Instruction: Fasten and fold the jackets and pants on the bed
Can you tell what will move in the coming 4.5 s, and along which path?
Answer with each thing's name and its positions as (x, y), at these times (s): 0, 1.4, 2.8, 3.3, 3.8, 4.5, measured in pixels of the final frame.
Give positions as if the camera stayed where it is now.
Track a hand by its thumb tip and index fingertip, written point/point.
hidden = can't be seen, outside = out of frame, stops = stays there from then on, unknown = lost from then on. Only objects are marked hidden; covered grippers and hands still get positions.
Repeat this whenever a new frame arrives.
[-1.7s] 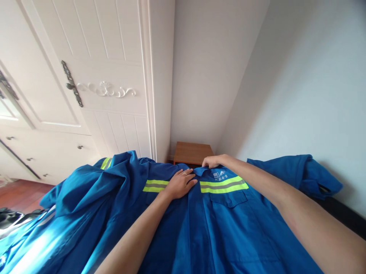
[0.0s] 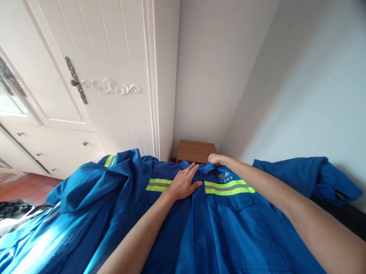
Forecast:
blue work jacket with reflective stripes: (200, 225) (200, 228) (198, 238) (197, 244) (203, 268) outside
left hand: (202, 182)/(199, 166) (195, 176)/(192, 170) (164, 206)/(156, 190) (157, 208)/(157, 202) (156, 208)/(156, 200) (158, 215)/(163, 207)

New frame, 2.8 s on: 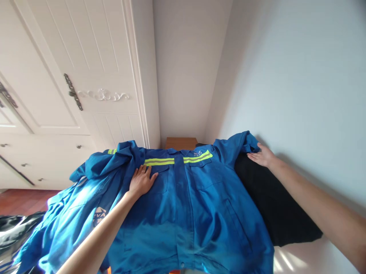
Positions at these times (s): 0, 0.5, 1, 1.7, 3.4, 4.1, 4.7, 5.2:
blue work jacket with reflective stripes: (183, 196) (182, 199) (183, 200) (174, 212) (178, 201) (182, 202) (180, 204) (180, 205)
left hand: (156, 174)/(150, 167) (152, 173)/(151, 173) (151, 173)/(151, 172) (153, 175)/(156, 174) (201, 143)/(199, 145) (186, 269)/(175, 252) outside (175, 271)/(177, 257)
right hand: (256, 144)/(252, 148) (246, 130)/(245, 131) (321, 62)/(316, 62) (201, 253)/(181, 233) (220, 159)/(219, 163) (205, 161)/(205, 157) (207, 159)/(206, 157) (199, 165)/(197, 158)

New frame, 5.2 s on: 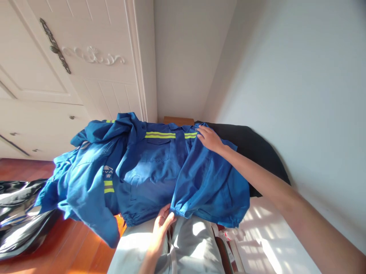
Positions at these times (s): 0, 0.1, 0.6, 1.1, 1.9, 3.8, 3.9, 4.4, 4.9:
left hand: (173, 213)/(174, 206) (174, 213)/(176, 210) (172, 208)/(171, 202) (211, 151)/(206, 140) (209, 153)/(204, 143) unknown
right hand: (197, 137)/(195, 132) (189, 149)/(186, 140) (185, 162)/(183, 148) (210, 151)/(212, 141) (220, 190)/(215, 170) (145, 155)/(144, 155) (146, 153)/(145, 153) (191, 119)/(176, 125) (180, 150)/(181, 142)

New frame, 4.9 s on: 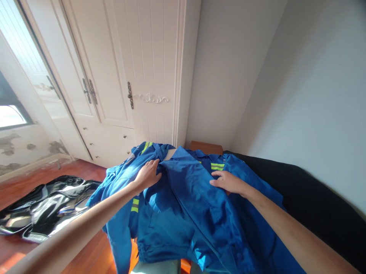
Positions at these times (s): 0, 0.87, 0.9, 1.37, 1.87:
blue work jacket with reflective stripes: (197, 208) (196, 196) stops
left hand: (161, 173)/(162, 160) (153, 167)/(156, 166) (153, 168)/(156, 165) (161, 163)/(158, 160) (154, 164)/(156, 161)
right hand: (207, 182)/(208, 173) (180, 146)/(182, 148) (180, 147)/(182, 148) (177, 147)/(178, 150) (179, 143)/(180, 144)

